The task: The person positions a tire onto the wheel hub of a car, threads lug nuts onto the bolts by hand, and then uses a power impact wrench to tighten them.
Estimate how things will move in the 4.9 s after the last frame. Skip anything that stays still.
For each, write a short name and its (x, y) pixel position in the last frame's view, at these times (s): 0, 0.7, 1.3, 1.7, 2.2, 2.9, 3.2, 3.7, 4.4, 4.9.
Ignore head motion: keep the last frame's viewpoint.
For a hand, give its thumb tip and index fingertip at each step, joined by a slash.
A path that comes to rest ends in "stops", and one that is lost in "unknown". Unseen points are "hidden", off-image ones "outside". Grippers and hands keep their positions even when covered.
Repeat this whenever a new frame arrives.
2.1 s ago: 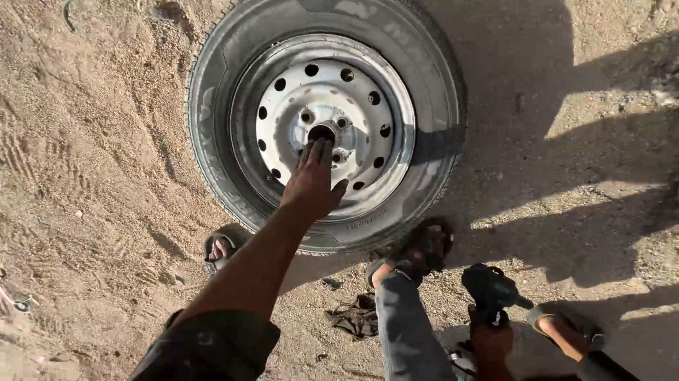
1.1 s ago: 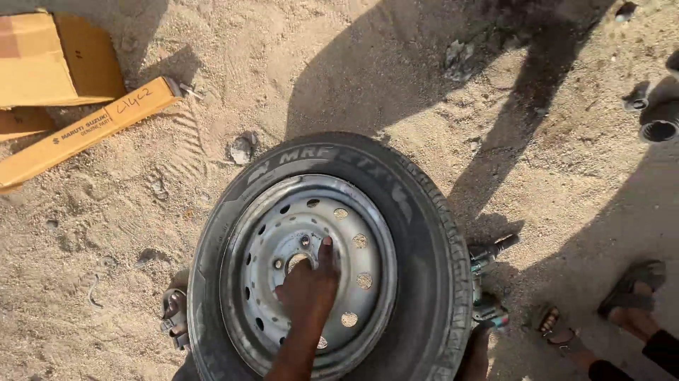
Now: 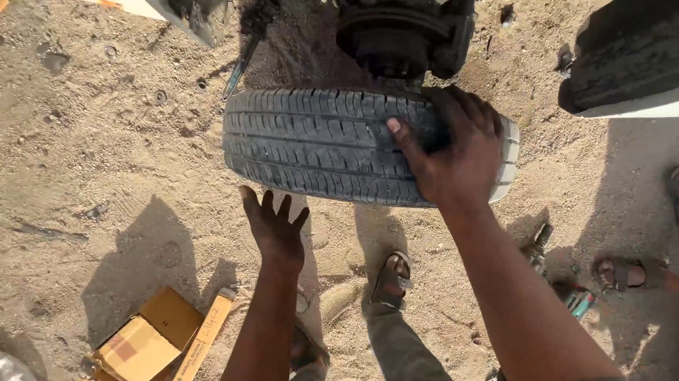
car tire on silver steel rim: (366, 148) (363, 144) (364, 146) (379, 117) (375, 125) (393, 112) (396, 111) (403, 109) (409, 115) (393, 118)
left hand: (250, 191)/(250, 184) (234, 158)/(233, 154) (292, 164)/(306, 157) (301, 145)/(316, 135) (299, 144)/(327, 137) (322, 101)/(360, 92) (330, 96)/(363, 84) (338, 98)/(360, 87) (334, 121)/(389, 108) (336, 133)/(388, 107)
right hand: (388, 124)/(427, 91) (466, 235)/(479, 231) (406, 200)/(394, 194) (411, 186)/(394, 181) (408, 185)/(394, 182) (442, 148)/(424, 141) (445, 147)/(427, 140) (446, 148)/(424, 139) (458, 131)/(465, 123) (453, 148)/(459, 143)

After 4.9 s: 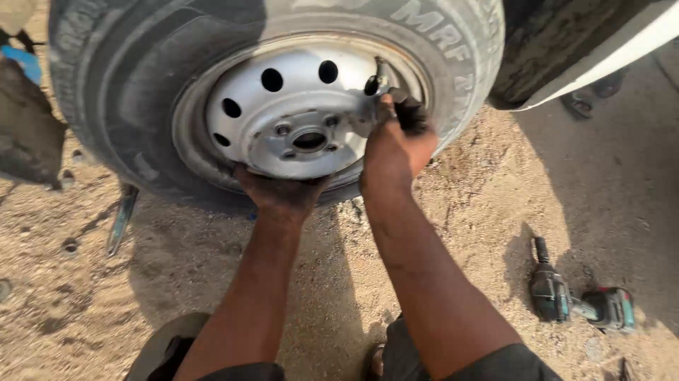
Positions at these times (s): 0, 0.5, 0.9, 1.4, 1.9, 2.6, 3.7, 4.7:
car tire on silver steel rim: (297, 106) (302, 97) (306, 106) (298, 111) (292, 107) (304, 105) (308, 123) (309, 125)
left hand: (235, 160)/(286, 115) (228, 134)/(269, 151) (245, 157)/(267, 169) (254, 164)/(276, 164) (236, 156)/(264, 159) (97, 210)/(69, 193) (75, 160)/(68, 165) (293, 220)/(294, 215)
right hand: (382, 95)/(385, 91) (382, 102)/(351, 121) (378, 116)/(350, 128) (378, 124)/(353, 134) (293, 136)/(326, 123) (284, 129)/(325, 127) (299, 173)/(311, 161) (308, 205)/(287, 210)

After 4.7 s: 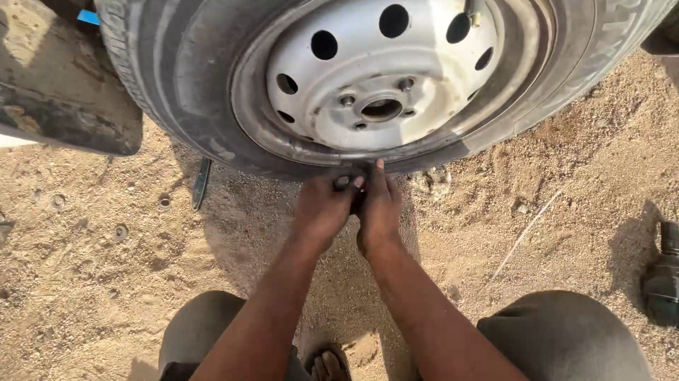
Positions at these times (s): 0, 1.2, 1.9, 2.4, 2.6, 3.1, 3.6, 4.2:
metal lug nut: hidden (384, 162) (377, 154) (396, 132) (402, 124) (416, 108) (419, 102) (412, 115)
metal lug nut: (342, 183) (348, 181) (353, 178) (343, 167) (333, 171) (353, 184) hidden hidden
left hand: (358, 180)/(359, 174) (377, 184)/(361, 174) (386, 186)/(370, 174) (372, 195)/(356, 175) (372, 184)/(354, 173) (303, 156)/(358, 184) (347, 140)/(365, 150) (365, 141)/(372, 145)
right hand: (376, 164)/(352, 167) (371, 182)/(378, 169) (394, 170)/(391, 149) (624, 319)/(583, 353) (559, 304)/(558, 321) (414, 121)/(428, 110) (436, 111)/(423, 109) (430, 112)/(410, 119)

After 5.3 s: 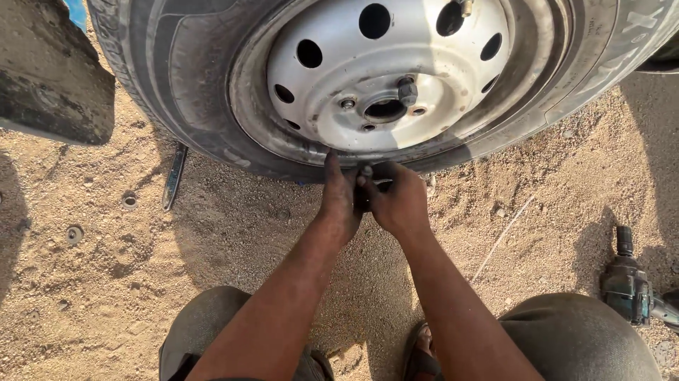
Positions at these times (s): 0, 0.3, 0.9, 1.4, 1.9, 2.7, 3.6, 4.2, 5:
metal lug nut: (366, 171) (436, 174) (411, 158) (391, 146) (372, 132) (371, 131) (373, 129) stops
metal lug nut: hidden (338, 181) (340, 160) (349, 159) (347, 159) (348, 162) hidden hidden (375, 162)
metal lug nut: hidden (334, 172) (330, 159) (340, 156) stops
left hand: (328, 154)/(375, 164) (290, 119)/(340, 142) (284, 122)/(331, 138) (288, 118)/(340, 132) (288, 122)/(350, 136) (292, 119)/(356, 131) (293, 117)/(356, 131) (290, 118)/(356, 127) (295, 122)/(341, 129)
right hand: (368, 178)/(373, 170) (465, 131)/(427, 143) (477, 87)/(432, 114) (399, 151)/(396, 143) (369, 137)/(377, 129) (371, 135)/(372, 128) (387, 123)/(366, 134) (387, 123)/(366, 135) (386, 143)/(377, 149)

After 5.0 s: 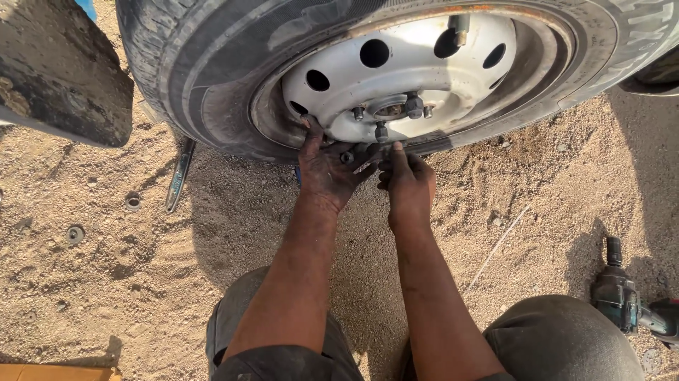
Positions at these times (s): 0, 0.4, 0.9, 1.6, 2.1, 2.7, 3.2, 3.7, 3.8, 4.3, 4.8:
metal lug nut: (386, 166) (520, 247) (439, 127) (432, 121) (433, 114) (430, 116) (435, 119) stops
metal lug nut: (347, 158) (345, 154) (344, 155) (347, 158) (346, 158) (345, 159) (345, 158) (365, 158) (363, 147) (371, 126) (372, 126)
left hand: (307, 125)/(349, 133) (309, 117)/(348, 133) (310, 116)/(348, 132) (309, 115)/(347, 134) (309, 116)/(345, 136) (305, 117)/(346, 137) (305, 116)/(348, 123) (310, 115)/(365, 131) (310, 115)/(360, 125) (318, 122)/(358, 121) (319, 120)/(363, 115)
right hand: (394, 148)/(384, 153) (525, 241)/(517, 223) (428, 133)/(437, 125) (443, 118)/(424, 125) (433, 116)/(429, 119) (444, 119)/(426, 124) (429, 131)/(398, 141) (355, 158)/(364, 148) (360, 152)/(368, 139) (361, 132)/(378, 122) (384, 128)/(369, 120)

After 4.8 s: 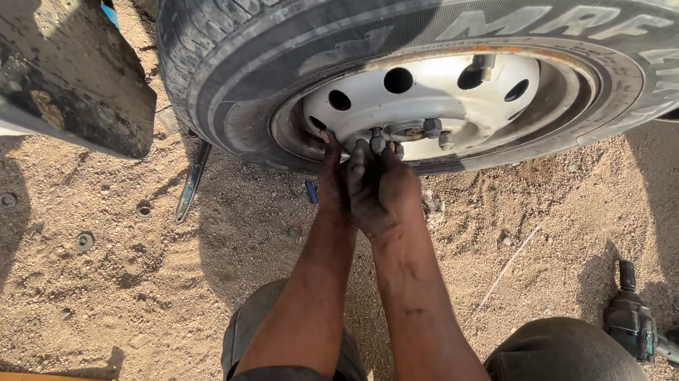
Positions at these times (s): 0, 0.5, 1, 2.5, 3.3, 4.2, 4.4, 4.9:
teal and black cordless impact wrench: (633, 327) (633, 327) (633, 327) hidden (520, 292) (478, 257) (471, 261) (476, 258)
left hand: (325, 136)/(368, 132) (321, 135)/(366, 134) (321, 129)/(359, 136) (405, 237)/(381, 234) (525, 233)/(487, 194) (432, 163)/(444, 167) (453, 158)/(461, 175) (445, 145)/(452, 174)
right hand: (389, 145)/(375, 137) (371, 140)/(368, 138) (383, 135)/(366, 138) unknown

